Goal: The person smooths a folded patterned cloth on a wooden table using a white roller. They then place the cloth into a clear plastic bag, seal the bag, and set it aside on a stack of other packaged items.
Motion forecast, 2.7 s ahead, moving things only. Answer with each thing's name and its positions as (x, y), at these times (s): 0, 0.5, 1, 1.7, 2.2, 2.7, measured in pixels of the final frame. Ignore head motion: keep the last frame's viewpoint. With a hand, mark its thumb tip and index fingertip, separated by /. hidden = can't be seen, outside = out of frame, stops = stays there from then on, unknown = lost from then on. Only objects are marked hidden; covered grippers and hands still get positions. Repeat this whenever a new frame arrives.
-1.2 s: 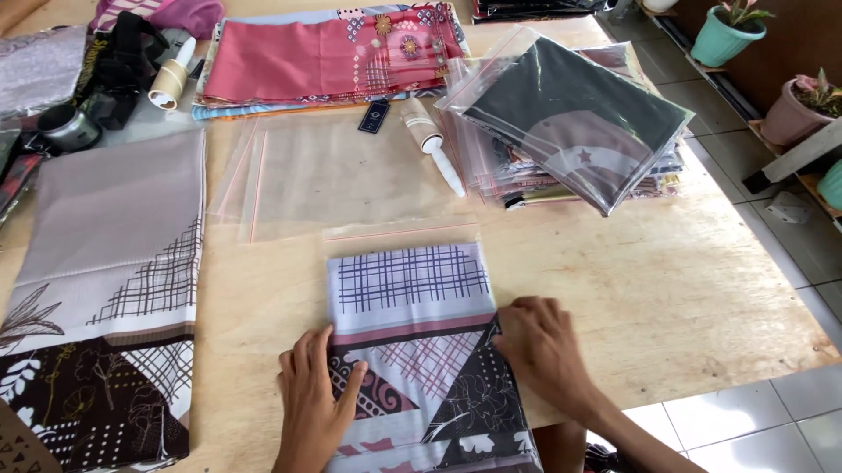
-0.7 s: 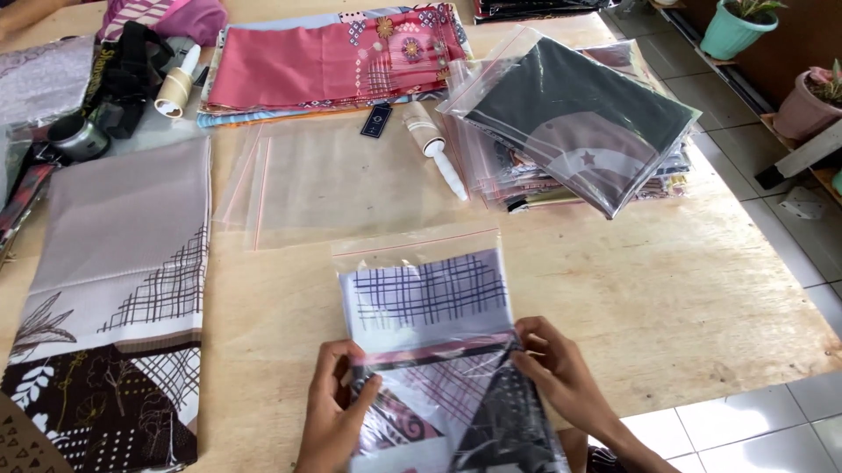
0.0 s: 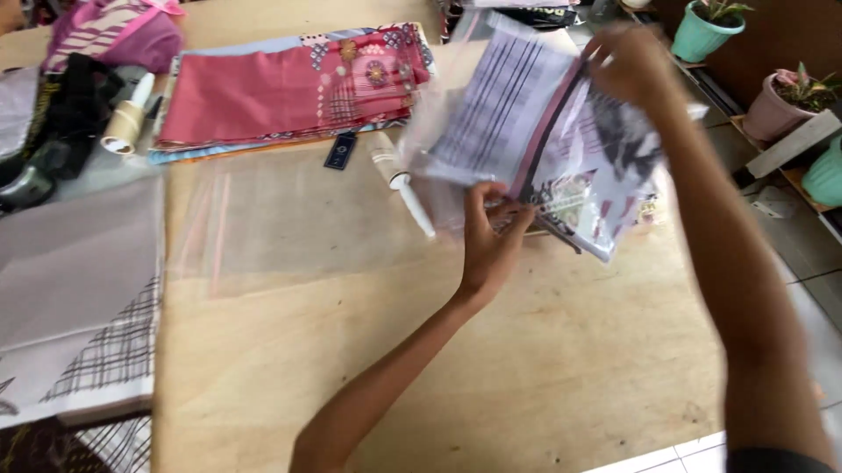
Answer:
lavender patterned cloth in clear plastic bag: (546, 138) (528, 150) (542, 125) (542, 136) (538, 137) (530, 140)
dark green cloth in clear plastic bag: (539, 164) (539, 164) (631, 75) hidden hidden hidden
left hand: (531, 210)/(506, 191) (506, 200)/(478, 163) (543, 195)/(513, 158) (564, 235)/(550, 214) (503, 133)/(482, 106) (497, 129)/(482, 97)
right hand: (605, 65)/(580, 58) (567, 92)/(556, 75) (568, 72)/(551, 59) (498, 80)/(497, 53) (546, 104)/(548, 74) (542, 112)/(542, 84)

